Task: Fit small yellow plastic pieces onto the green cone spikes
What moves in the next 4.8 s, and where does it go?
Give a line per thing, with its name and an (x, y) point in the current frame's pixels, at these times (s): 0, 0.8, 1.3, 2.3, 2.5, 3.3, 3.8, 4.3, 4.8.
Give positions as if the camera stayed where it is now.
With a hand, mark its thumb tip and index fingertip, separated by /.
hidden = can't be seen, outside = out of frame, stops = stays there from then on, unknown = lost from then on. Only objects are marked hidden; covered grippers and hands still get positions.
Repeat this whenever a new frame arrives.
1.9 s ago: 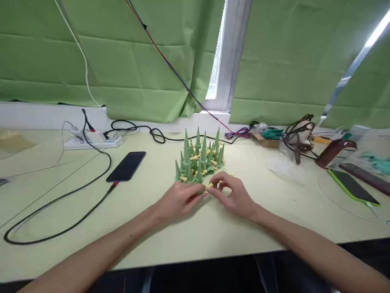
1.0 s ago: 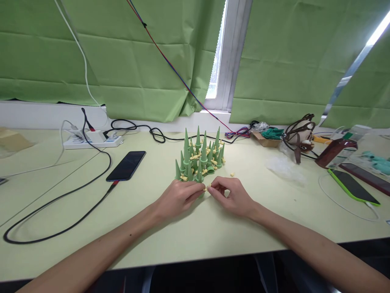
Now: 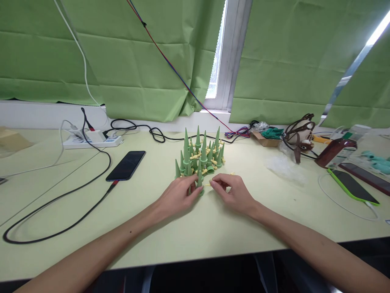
green plastic cone spike: (200, 181) (200, 183) (201, 184) (204, 187) (204, 187) (204, 188) (209, 181) (207, 191) (208, 192)
yellow plastic valve: (208, 184) (207, 187) (207, 187) (208, 188) (209, 187) (209, 184) (215, 175) (212, 179) (212, 184)
left hand: (202, 187)/(193, 194) (205, 185)/(195, 193) (206, 186)/(197, 194) (204, 192)/(206, 191) (204, 191)/(207, 188) (201, 189)/(205, 189) (204, 182)/(200, 186) (208, 187)/(202, 191) (201, 191)/(204, 191)
right hand: (212, 182)/(213, 189) (210, 185)/(212, 193) (210, 186)/(211, 194) (207, 181)/(216, 193) (208, 180)/(216, 192) (208, 177)/(216, 191) (216, 171)/(219, 181) (214, 178)/(215, 186) (212, 179)/(216, 190)

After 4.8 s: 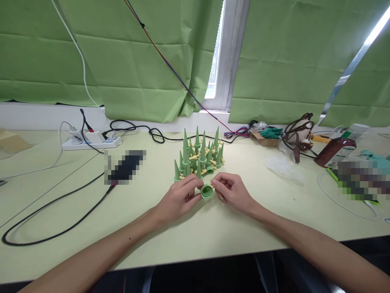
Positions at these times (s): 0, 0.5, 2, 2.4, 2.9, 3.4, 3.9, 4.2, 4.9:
green plastic cone spike: (207, 192) (207, 185) (207, 192) (210, 185) (208, 192) (206, 192) (208, 183) stops
left hand: (201, 192)/(203, 192) (200, 188)/(200, 185) (201, 192)/(211, 190) (204, 180)/(198, 193) (209, 190)/(204, 196) (199, 189)/(209, 187) (204, 181)/(200, 191) (207, 183)/(202, 195) (205, 191)/(202, 194)

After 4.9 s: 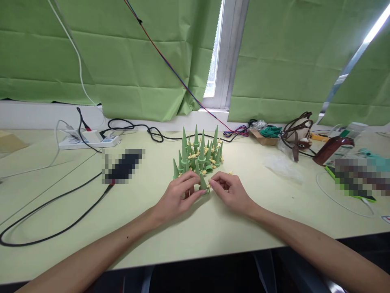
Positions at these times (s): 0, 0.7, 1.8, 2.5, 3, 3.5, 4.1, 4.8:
yellow plastic valve: (209, 184) (213, 178) (211, 184) (211, 183) (212, 181) (209, 184) (209, 184) (213, 177)
left hand: (203, 191)/(201, 193) (203, 185)/(202, 180) (208, 191)/(203, 182) (201, 191)/(204, 183) (202, 175)/(198, 194) (207, 186)/(203, 197) (207, 192)/(202, 193) (201, 186)/(203, 182)
right hand: (210, 181)/(212, 189) (213, 174)/(217, 183) (212, 180)/(214, 189) (211, 179)/(215, 188) (214, 178)/(215, 185) (212, 183)/(212, 190) (210, 181)/(212, 189) (213, 174)/(216, 183)

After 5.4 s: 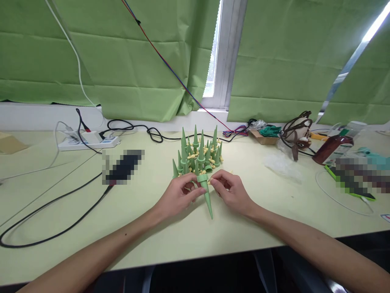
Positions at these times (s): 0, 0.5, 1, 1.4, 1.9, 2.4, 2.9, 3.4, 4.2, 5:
green plastic cone spike: (206, 191) (204, 186) (204, 190) (204, 181) (201, 183) (201, 182) (207, 191) (210, 180) (208, 191) (208, 184)
left hand: (206, 188)/(200, 191) (202, 191)/(202, 189) (198, 190)/(204, 189) (202, 178)/(200, 190) (206, 186)/(199, 193) (203, 187)/(199, 194) (196, 189)/(208, 187) (202, 182)/(198, 184) (208, 191)/(205, 183) (204, 183)/(201, 188)
right hand: (212, 180)/(212, 186) (210, 181)/(212, 189) (209, 180)/(211, 189) (211, 179)/(212, 185) (209, 183)/(209, 189) (208, 183)/(210, 189) (206, 179)/(213, 189) (213, 170)/(215, 180) (211, 180)/(215, 189) (214, 176)/(217, 186)

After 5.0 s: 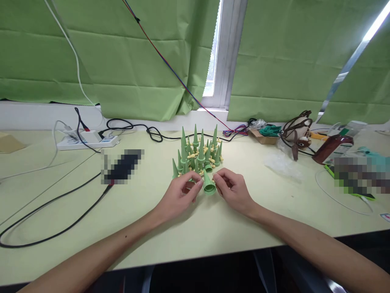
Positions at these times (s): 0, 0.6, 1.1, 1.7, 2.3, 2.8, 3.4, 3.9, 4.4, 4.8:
green plastic cone spike: (208, 184) (204, 184) (204, 185) (201, 183) (201, 186) (200, 188) (200, 189) (200, 190) (200, 187) (198, 194)
yellow plastic valve: (213, 180) (209, 185) (209, 185) (205, 188) (203, 190) (203, 190) (202, 190) (202, 192) (204, 190) (206, 198)
left hand: (204, 183)/(201, 188) (208, 187)/(205, 194) (206, 191)/(199, 198) (204, 178)/(200, 191) (204, 180)/(198, 196) (204, 181)/(198, 197) (205, 182)/(200, 198) (206, 182)/(200, 198) (205, 183)/(199, 195) (204, 186)/(192, 200)
right hand: (214, 176)/(217, 186) (211, 182)/(212, 190) (208, 181)/(212, 191) (201, 192)/(209, 194) (197, 195)/(210, 198) (198, 195)/(210, 198) (197, 196)/(209, 199) (198, 196)/(208, 200) (202, 192)/(211, 197) (217, 170)/(219, 184)

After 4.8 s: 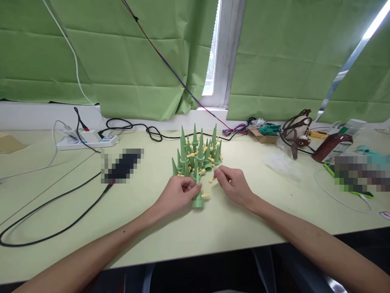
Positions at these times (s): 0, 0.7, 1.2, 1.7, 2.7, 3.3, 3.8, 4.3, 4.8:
left hand: (203, 184)/(192, 198) (196, 182)/(185, 196) (198, 179)/(184, 194) (199, 180)/(184, 194) (200, 186)/(205, 187) (198, 183)/(202, 185) (198, 183)/(203, 187) (198, 182)/(202, 186) (202, 186)/(198, 187)
right hand: (216, 169)/(219, 183) (213, 174)/(214, 180) (213, 180)/(208, 178) (213, 183)/(213, 186) (209, 179)/(206, 180) (210, 178)/(205, 180) (206, 185)/(205, 183) (207, 185)/(207, 186) (208, 181)/(209, 183)

